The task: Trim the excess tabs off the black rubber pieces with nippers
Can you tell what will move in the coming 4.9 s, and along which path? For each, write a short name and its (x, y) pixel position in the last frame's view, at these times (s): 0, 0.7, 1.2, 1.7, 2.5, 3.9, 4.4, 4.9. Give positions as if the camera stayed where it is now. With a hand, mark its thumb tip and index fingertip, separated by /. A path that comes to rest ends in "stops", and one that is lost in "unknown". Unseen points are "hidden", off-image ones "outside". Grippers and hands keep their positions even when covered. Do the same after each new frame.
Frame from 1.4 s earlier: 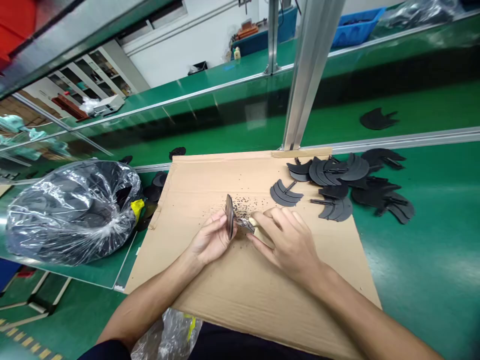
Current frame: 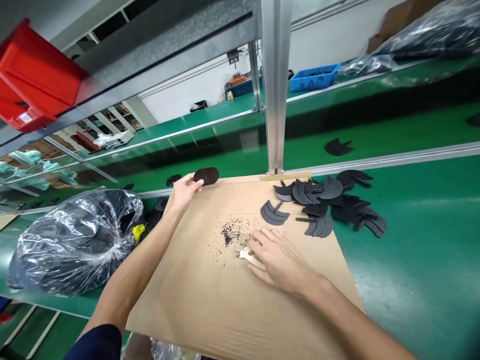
nippers with cream handles: (251, 259) (267, 264) stops
black oval rubber assembly: (206, 177) (222, 175) (185, 178) stops
curved black rubber piece with tab: (274, 213) (274, 213) (269, 211) (261, 231) (248, 242) (237, 255) (233, 257) (236, 260)
black oval rubber piece: hidden hidden hidden hidden (189, 219) (227, 251) hidden hidden
left hand: (204, 180)/(202, 176) (227, 176)/(230, 175) (263, 206)/(258, 209) (209, 228)/(208, 228) (180, 211)/(183, 212) (235, 249)/(232, 237) (232, 263)/(237, 243) (232, 261)/(235, 253)
right hand: (249, 261)/(250, 252) (258, 241)/(268, 244) (273, 208)/(271, 198) (248, 219)/(255, 218) (242, 238)/(248, 226) (234, 255)/(233, 252) (238, 253)/(227, 255) (241, 256)/(225, 255)

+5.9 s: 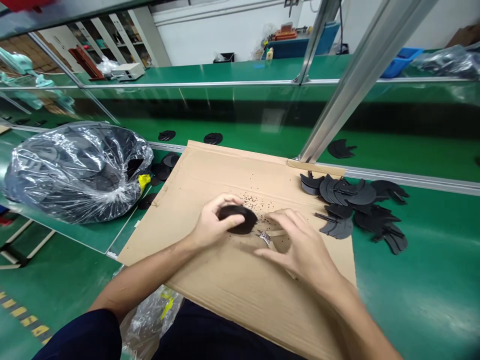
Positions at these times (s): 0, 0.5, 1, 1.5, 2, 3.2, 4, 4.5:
nippers with cream handles: (273, 242) (273, 228) (264, 233) (273, 227) (259, 231) (271, 243) (277, 256) (277, 256)
curved black rubber piece with tab: (239, 219) (229, 214) (229, 223) (233, 216) (236, 215) (243, 145) (246, 145) (251, 146)
left hand: (244, 215)/(241, 204) (235, 202)/(243, 203) (236, 214)/(247, 209) (237, 205)/(241, 198) (241, 208)/(241, 204) (238, 147)/(234, 145) (237, 144)/(243, 143) (257, 147)/(256, 142)
right hand: (255, 247)/(261, 220) (272, 228)/(262, 219) (264, 235)/(255, 225) (269, 228)/(265, 213) (261, 230)/(256, 220) (264, 240)/(269, 232) (257, 243)/(269, 235) (259, 244)/(269, 236)

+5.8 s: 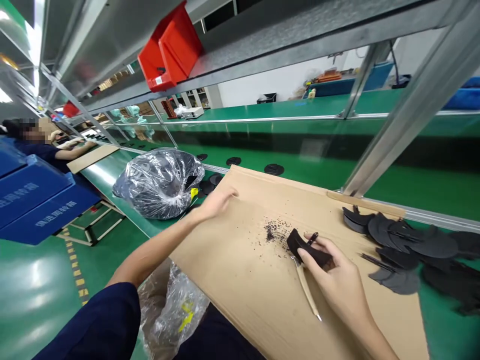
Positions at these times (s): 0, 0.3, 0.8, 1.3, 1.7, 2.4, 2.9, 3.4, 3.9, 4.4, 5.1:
nippers with cream handles: (305, 283) (305, 283) (305, 283) (305, 283) (305, 283) (305, 283) (305, 283) (305, 283) (305, 283) (312, 251) (295, 258)
curved black rubber piece with tab: (306, 250) (310, 250) (306, 256) (311, 262) (300, 263) (289, 260) (287, 262) (288, 267) (274, 235) (262, 233) (259, 238)
black oval rubber piece: hidden (213, 184) (260, 208) (294, 247) (277, 248) hidden hidden hidden hidden hidden hidden
left hand: (230, 200)/(239, 200) (206, 193)/(215, 188) (258, 203)/(259, 197) (288, 252)/(307, 255) (286, 241)/(279, 242) (296, 260)/(295, 246) (294, 266)/(303, 261) (289, 269)/(303, 262) (280, 234)/(283, 228) (271, 223)/(272, 229) (270, 228)/(276, 240)
right hand: (301, 246)/(304, 239) (305, 246)/(307, 239) (301, 251)/(300, 241) (301, 259)/(291, 248) (291, 258)/(284, 252) (287, 259)/(279, 264) (293, 261)/(281, 263) (293, 265)/(280, 266) (289, 280)/(295, 250) (315, 262)/(305, 245) (304, 271)/(290, 248)

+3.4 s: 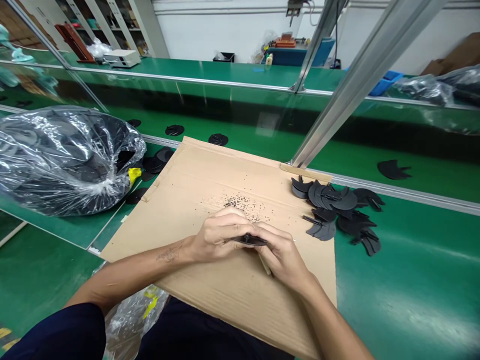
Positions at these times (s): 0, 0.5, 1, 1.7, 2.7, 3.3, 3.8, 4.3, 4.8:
nippers with cream handles: (264, 261) (264, 261) (269, 218) (255, 229) (257, 222) (260, 223) (254, 244) (257, 250) (263, 258)
curved black rubber piece with tab: (248, 240) (232, 210) (219, 208) (221, 214) (237, 203) (239, 205) (246, 148) (257, 146) (239, 142)
curved black rubber piece with tab: (300, 188) (300, 188) (300, 188) (300, 188) (300, 188) (300, 188) (300, 188) (300, 188) (289, 182)
left hand: (249, 240)/(262, 233) (240, 208)/(243, 201) (231, 198)/(233, 203) (230, 204)/(237, 213) (235, 200)/(235, 195) (234, 199)/(236, 193) (239, 145)/(235, 143) (244, 143)/(249, 145) (290, 176)/(285, 174)
right hand: (253, 236)/(240, 239) (249, 247)/(254, 219) (271, 227)/(263, 214) (262, 239)/(250, 220) (255, 226)/(252, 210) (261, 227)/(254, 211) (246, 249)/(250, 238) (244, 255)/(250, 242) (255, 227)/(259, 225)

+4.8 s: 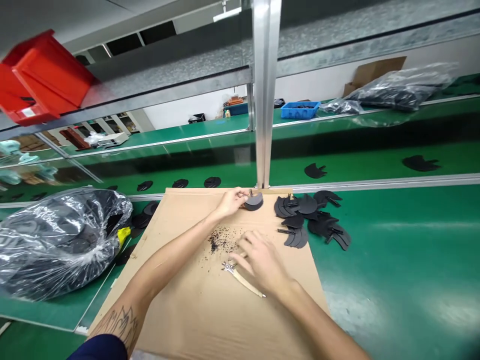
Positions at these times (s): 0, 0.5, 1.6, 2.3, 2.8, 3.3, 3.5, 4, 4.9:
nippers with cream handles: (241, 277) (241, 277) (241, 277) (241, 277) (241, 277) (241, 277) (241, 277) (241, 277) (236, 266)
curved black rubber piece with tab: (253, 201) (227, 249) (231, 247) (220, 264) (220, 267) (216, 254) (216, 258) (214, 263) (202, 241)
black oval rubber piece: hidden hidden (193, 222) (212, 244) (215, 253) hidden hidden hidden hidden
left hand: (253, 196)/(250, 195) (209, 245)/(217, 236) (188, 224)/(189, 221) (207, 238)/(211, 225) (215, 251)/(227, 241) (219, 256)/(223, 240) (219, 258)/(223, 246) (217, 263)/(221, 253) (211, 242)/(206, 232)
right hand: (231, 249)/(236, 247) (220, 247)/(223, 246) (226, 247)/(228, 239) (216, 260)/(217, 258) (216, 258)/(221, 265) (223, 255)/(213, 249) (226, 257)/(214, 251) (225, 261)/(212, 255) (244, 276)/(239, 254)

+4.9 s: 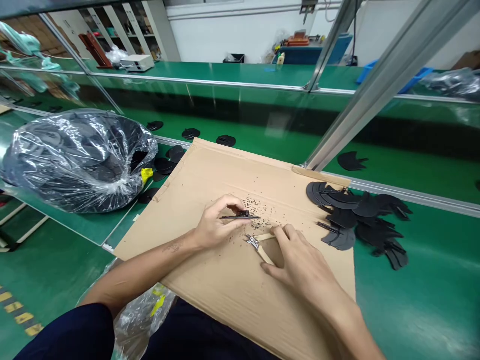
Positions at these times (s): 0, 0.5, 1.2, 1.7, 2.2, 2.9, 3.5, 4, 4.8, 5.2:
nippers with cream handles: (263, 247) (277, 227) (268, 234) (269, 236) (266, 229) (269, 231) (290, 228) (292, 232) (292, 232) hidden
curved black rubber piece with tab: (240, 216) (231, 214) (229, 220) (235, 219) (238, 211) (240, 214) (252, 149) (263, 153) (256, 147) (256, 147)
curved black rubber piece with tab: (351, 161) (351, 161) (351, 161) (351, 161) (351, 161) (351, 161) (351, 161) (351, 161) (320, 152) (290, 223)
left hand: (251, 221)/(246, 208) (242, 201)/(246, 201) (241, 210)/(253, 210) (243, 209)/(245, 211) (242, 203)/(243, 200) (242, 203)/(242, 203) (252, 149)/(251, 145) (258, 147)/(262, 148) (316, 147)/(306, 143) (281, 221)/(271, 210)
right hand: (269, 260)/(270, 237) (277, 235)/(271, 217) (269, 241)/(261, 224) (267, 241)/(259, 227) (264, 233)/(265, 218) (268, 233)/(264, 222) (282, 228)/(294, 224) (281, 231)/(291, 226) (276, 229)/(291, 222) (279, 223)/(275, 208)

